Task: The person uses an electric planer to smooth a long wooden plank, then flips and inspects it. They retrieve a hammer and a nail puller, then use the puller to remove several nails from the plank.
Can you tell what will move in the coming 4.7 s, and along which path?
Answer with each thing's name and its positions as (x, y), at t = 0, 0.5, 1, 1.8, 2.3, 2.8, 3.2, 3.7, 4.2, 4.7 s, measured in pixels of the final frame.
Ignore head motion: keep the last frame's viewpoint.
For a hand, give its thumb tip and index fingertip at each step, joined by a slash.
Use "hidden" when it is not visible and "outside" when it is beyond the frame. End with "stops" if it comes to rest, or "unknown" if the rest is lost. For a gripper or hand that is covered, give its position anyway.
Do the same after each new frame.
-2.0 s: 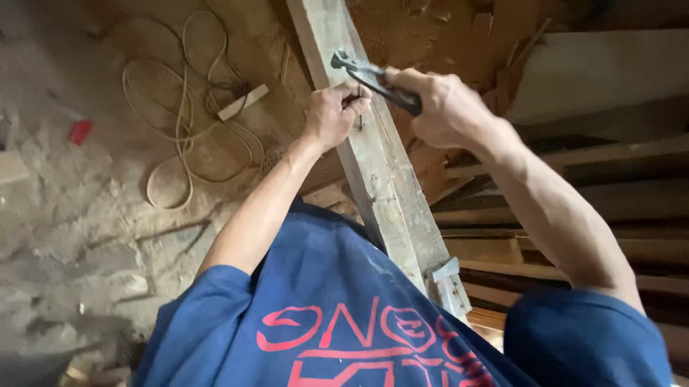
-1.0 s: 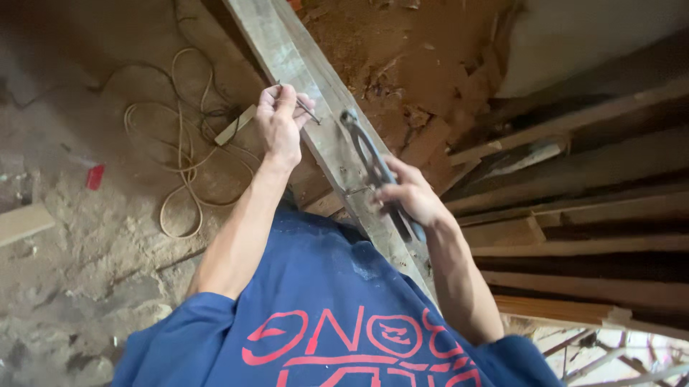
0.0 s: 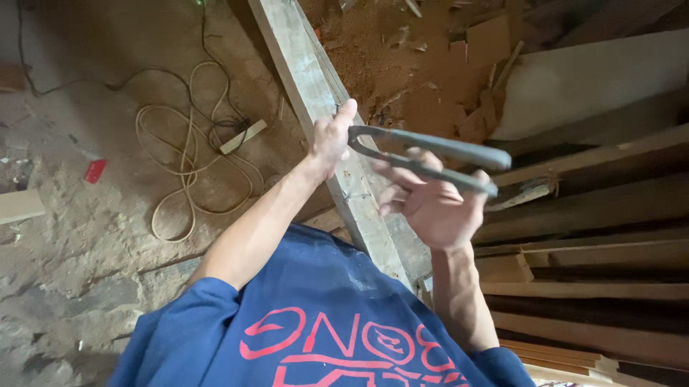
metal nail-pulling pincers: (415, 153) (406, 123) (377, 111) (360, 90) (345, 75) (328, 57) (360, 66) (336, 35) (388, 0) outside
long steel nail: (330, 112) (334, 99) (339, 87) (299, 62) hidden hidden hidden hidden hidden hidden
left hand: (350, 101)/(344, 133) (335, 78)/(321, 103) (357, 90)/(364, 103) (347, 101)/(315, 51) (327, 64)/(262, 44) (317, 60)/(269, 40) (323, 69)/(262, 42) (326, 66)/(276, 57) (315, 64)/(268, 50) outside/(243, 3)
right hand: (459, 183)/(409, 166) (427, 127)/(425, 97) (380, 132)/(368, 92) (342, 82)/(342, 74) (328, 64)/(331, 63) outside/(319, 15) (352, 41)/(344, 57) outside/(324, 4) outside outside

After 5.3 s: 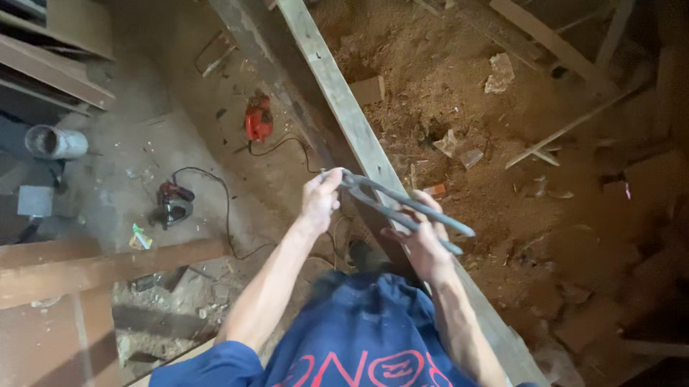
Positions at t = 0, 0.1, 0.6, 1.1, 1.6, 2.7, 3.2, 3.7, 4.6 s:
metal nail-pulling pincers: (401, 209) (381, 197) (370, 155) (367, 86) (321, 48) (315, 46) (296, 1) outside (281, 1)
long steel nail: hidden hidden hidden hidden hidden (255, 24) (280, 30) stops
left hand: (337, 171)/(344, 174) (322, 156)/(329, 159) (348, 93)/(353, 96) (297, 73)/(308, 38) (294, 22)/(312, 10) (259, 31)/(267, 22) (284, 22)/(289, 23) (286, 26)/(292, 29) (288, 33)/(289, 35)
right hand: (426, 231)/(416, 194) (413, 233)/(398, 179) (365, 190)/(366, 181) (354, 124)/(367, 119) (320, 76)/(338, 68) (300, 70)/(325, 70) (294, 36)/(315, 3) (295, 25)/outside (293, 26)/outside

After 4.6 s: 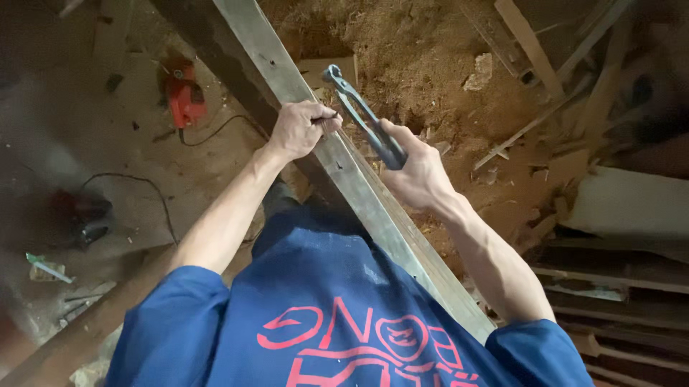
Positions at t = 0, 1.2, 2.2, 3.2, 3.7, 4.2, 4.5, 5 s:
metal nail-pulling pincers: (364, 116) (380, 123) (391, 181) (387, 168) (362, 155) (373, 138) (371, 142) (322, 155)
long steel nail: (326, 118) (337, 112) hidden hidden hidden (325, 113) (330, 111) (271, 67)
left hand: (341, 122)/(339, 119) (341, 121)/(336, 118) (293, 90)/(308, 109) (308, 125)/(308, 150) (297, 91)/(276, 106) (343, 119)/(347, 115) (354, 120)/(357, 122) (309, 71)/(278, 60)
right hand: (396, 171)/(394, 116) (398, 183)/(398, 129) (398, 219)/(380, 176) (408, 180)/(416, 150) (356, 177)/(384, 116) (362, 168)/(401, 100) (348, 172)/(408, 101) (306, 142)/(324, 120)

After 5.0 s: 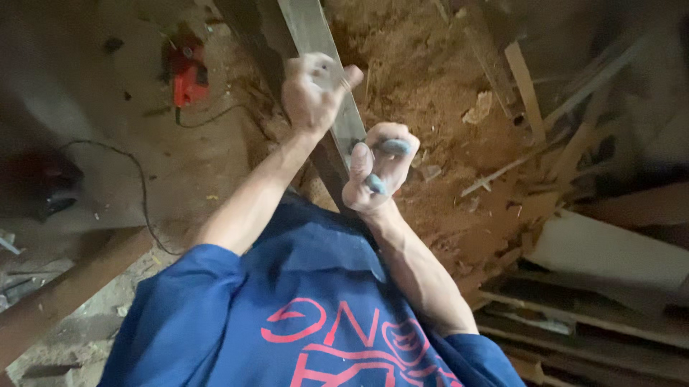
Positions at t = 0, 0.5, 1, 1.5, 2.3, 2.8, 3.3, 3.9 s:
metal nail-pulling pincers: (379, 161) (373, 90) (389, 90) (351, 90) (417, 130) (348, 172) (361, 79) (375, 32)
long steel nail: (323, 68) hidden hidden hidden (303, 122) (308, 114) (317, 72) (327, 25)
left hand: (361, 79)/(329, 62) (343, 60)/(290, 35) (350, 52)/(293, 34) (348, 51)/(306, 35) (333, 114)/(326, 123) (328, 103)/(330, 118) (337, 6)/(340, 22) (338, 7)/(337, 8)
right hand: (365, 147)/(388, 130) (369, 64)/(370, 54) (389, 87)/(386, 51) (364, 23)/(353, 34) (458, 141)/(470, 110) (427, 235)/(390, 175) (356, 127)/(348, 105) (384, 98)/(397, 44)

